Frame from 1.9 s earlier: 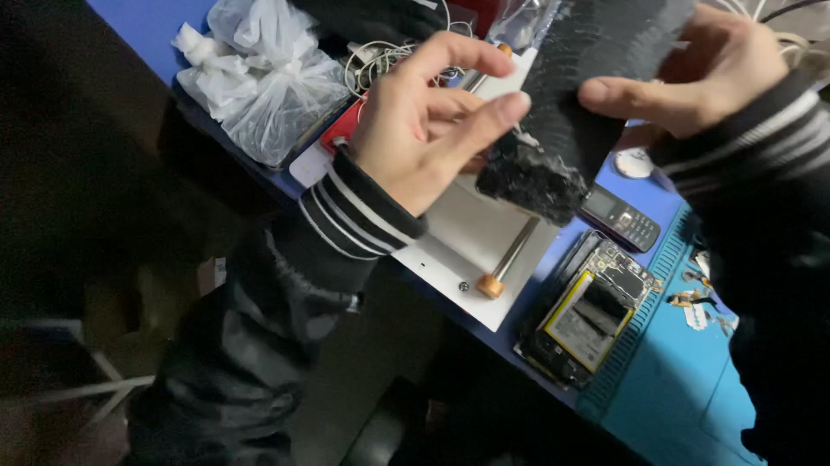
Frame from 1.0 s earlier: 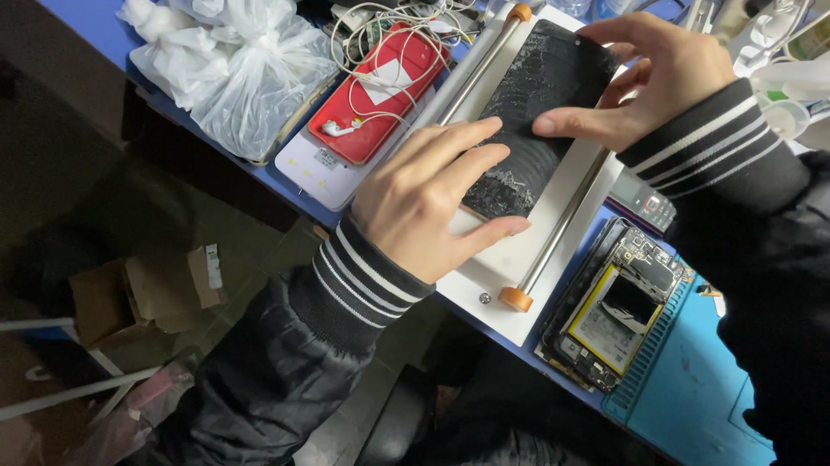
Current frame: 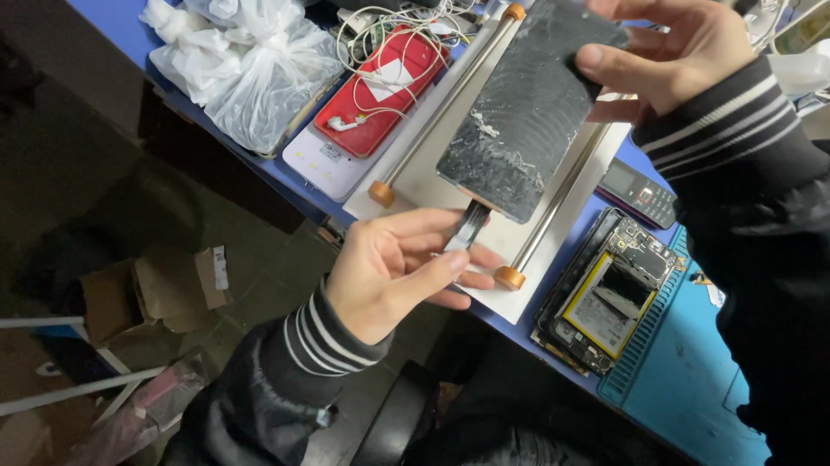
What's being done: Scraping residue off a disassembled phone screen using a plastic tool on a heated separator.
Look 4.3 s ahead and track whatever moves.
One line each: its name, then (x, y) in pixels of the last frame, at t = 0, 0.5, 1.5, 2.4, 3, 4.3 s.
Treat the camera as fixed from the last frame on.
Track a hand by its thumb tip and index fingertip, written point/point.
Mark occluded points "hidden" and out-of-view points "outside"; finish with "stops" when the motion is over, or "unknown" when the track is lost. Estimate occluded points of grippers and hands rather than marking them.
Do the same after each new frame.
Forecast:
black phone screen with orange flex cable: (532, 110) (509, 137) (490, 138) (733, 347) (792, 406) (744, 389)
left hand: (464, 267)/(484, 226) (449, 276)/(464, 253) (437, 261)/(448, 227) (769, 396)/(772, 253) (815, 380)/outside (709, 367)/(737, 354)
right hand: (589, 59)/(589, 18) (556, 106)/(570, 61) (542, 202)/(529, 94) (763, 301)/(748, 236) (777, 356)/(778, 319) (731, 357)/(752, 346)

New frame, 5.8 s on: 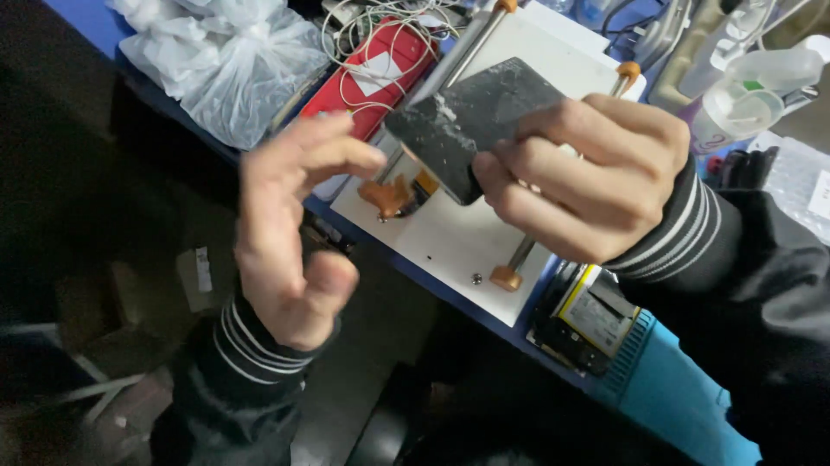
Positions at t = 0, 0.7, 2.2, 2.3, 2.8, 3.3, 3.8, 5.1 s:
black phone screen with orange flex cable: (482, 127) (488, 129) (500, 135) (499, 137) (499, 137) (497, 139) (502, 140) (500, 149)
left hand: (346, 264)/(332, 118) (425, 314)/(425, 305) (475, 219)/(444, 142) (480, 219)/(447, 147) (477, 218)/(445, 147) (454, 212)/(439, 145) (368, 253)/(343, 159) (286, 336)/(286, 353)
right hand: (482, 149)/(490, 161) (512, 190)/(494, 182) (515, 202)/(499, 189) (513, 203)/(501, 191) (518, 196)/(504, 134) (526, 232)/(500, 174) (544, 218)/(494, 156) (536, 227)/(486, 168)

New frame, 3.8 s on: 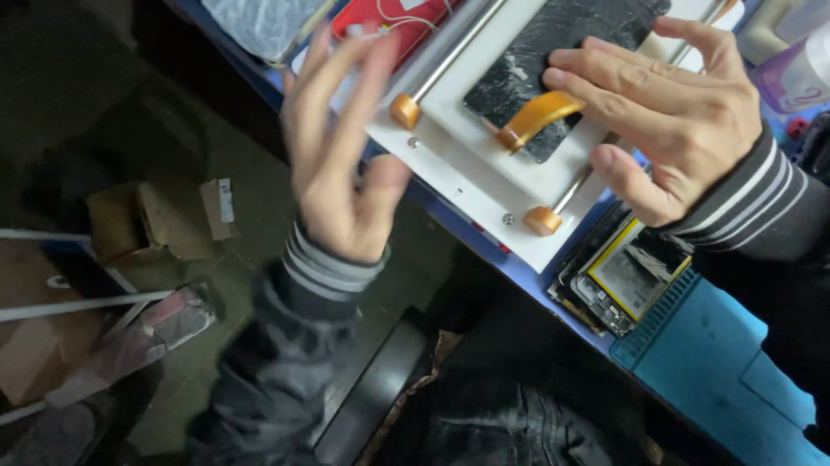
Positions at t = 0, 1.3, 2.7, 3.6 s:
black phone screen with orange flex cable: (571, 54) (481, 67) (458, 66) (459, 60)
left hand: (406, 162)/(386, 51) (307, 255)/(306, 271) outside (555, 33)/(550, 13)
right hand: (605, 152)/(556, 76) (594, 162)/(545, 88) (625, 117)/(621, 86) (635, 96)/(655, 15)

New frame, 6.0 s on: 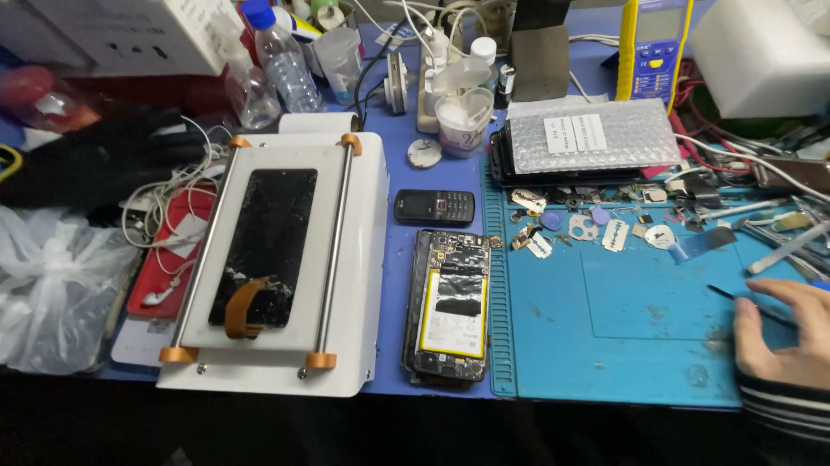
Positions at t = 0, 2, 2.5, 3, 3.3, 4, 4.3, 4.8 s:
folded blue plastic scraper: hidden (826, 309) (695, 367) (369, 334) (392, 334) (320, 322) (344, 331) (337, 337)
right hand: (748, 306)/(763, 287) outside (686, 354)/(675, 339) (378, 363)/(376, 286) (401, 360)/(404, 297) (317, 370)/(308, 333) (349, 371)/(338, 334) (336, 376)/(332, 341)

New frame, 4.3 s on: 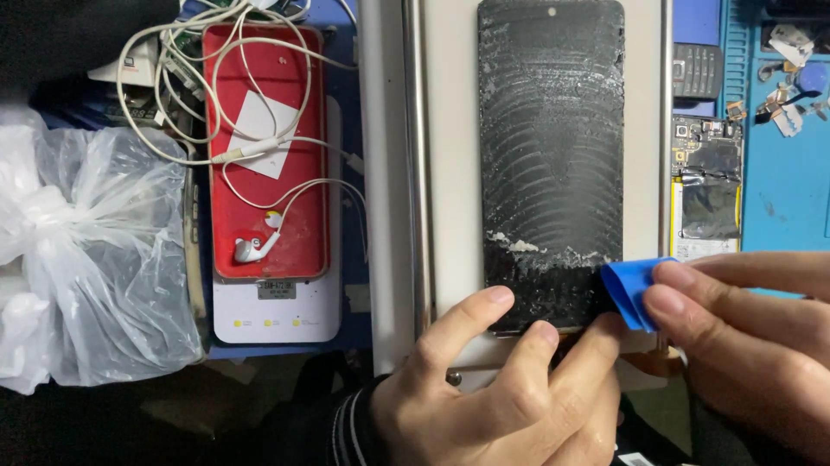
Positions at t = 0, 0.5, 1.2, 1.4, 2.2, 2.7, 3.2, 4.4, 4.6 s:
folded blue plastic scraper: (635, 290) (644, 305) (649, 303) (652, 308) (632, 281) (638, 297) (646, 305) (640, 303) (643, 298)
left hand: (608, 357)/(613, 356) (605, 359)/(609, 363) (610, 368)/(615, 368) (607, 370)/(612, 372) (603, 372)/(607, 372) (605, 371)/(612, 373) (615, 374)/(619, 370) (614, 380)/(611, 374) (612, 384)/(608, 380)
right hand: (653, 346)/(660, 305) (651, 359)/(672, 322) (662, 363)/(661, 326) (670, 365)/(661, 320) (667, 370)/(657, 321) (654, 376)/(647, 319) (668, 383)/(649, 320) (659, 370)/(650, 323) (654, 387)/(665, 322)

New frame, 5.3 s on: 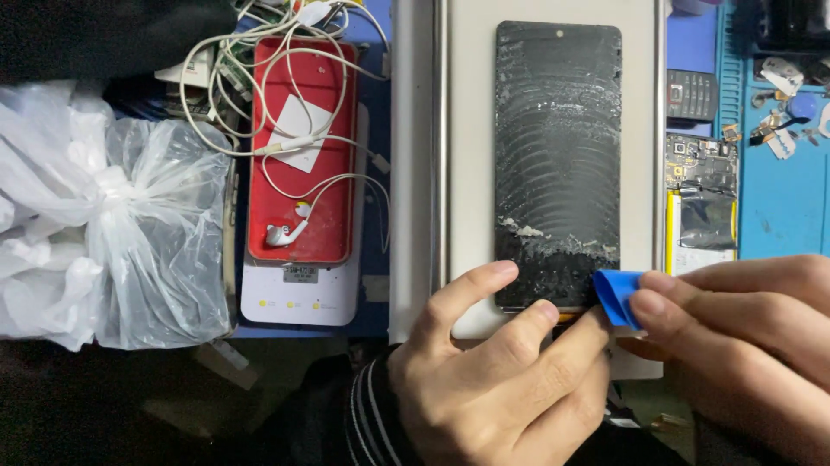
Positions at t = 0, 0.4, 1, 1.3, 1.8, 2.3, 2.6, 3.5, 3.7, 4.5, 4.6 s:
folded blue plastic scraper: (621, 295) (609, 273) (605, 269) (602, 270) (616, 284) (622, 295) (622, 290) (618, 286) (625, 277) (614, 277) (608, 270)
left hand: (592, 344)/(593, 352) (594, 349)/(593, 355) (594, 349)/(595, 353) (590, 350)/(593, 353) (596, 353)/(596, 355) (593, 347)/(594, 354) (591, 348)/(593, 353) (593, 350)/(593, 356) (594, 352)/(598, 355) (600, 353)/(599, 356) (602, 359)/(600, 357)
right hand: (642, 350)/(628, 303) (635, 353)/(621, 295) (632, 354)/(618, 292) (635, 356)/(616, 295) (639, 355)/(623, 305) (641, 366)/(623, 305) (642, 358)/(628, 304) (639, 367)/(622, 299) (639, 356)/(628, 302) (644, 360)/(622, 295) (645, 348)/(624, 283)

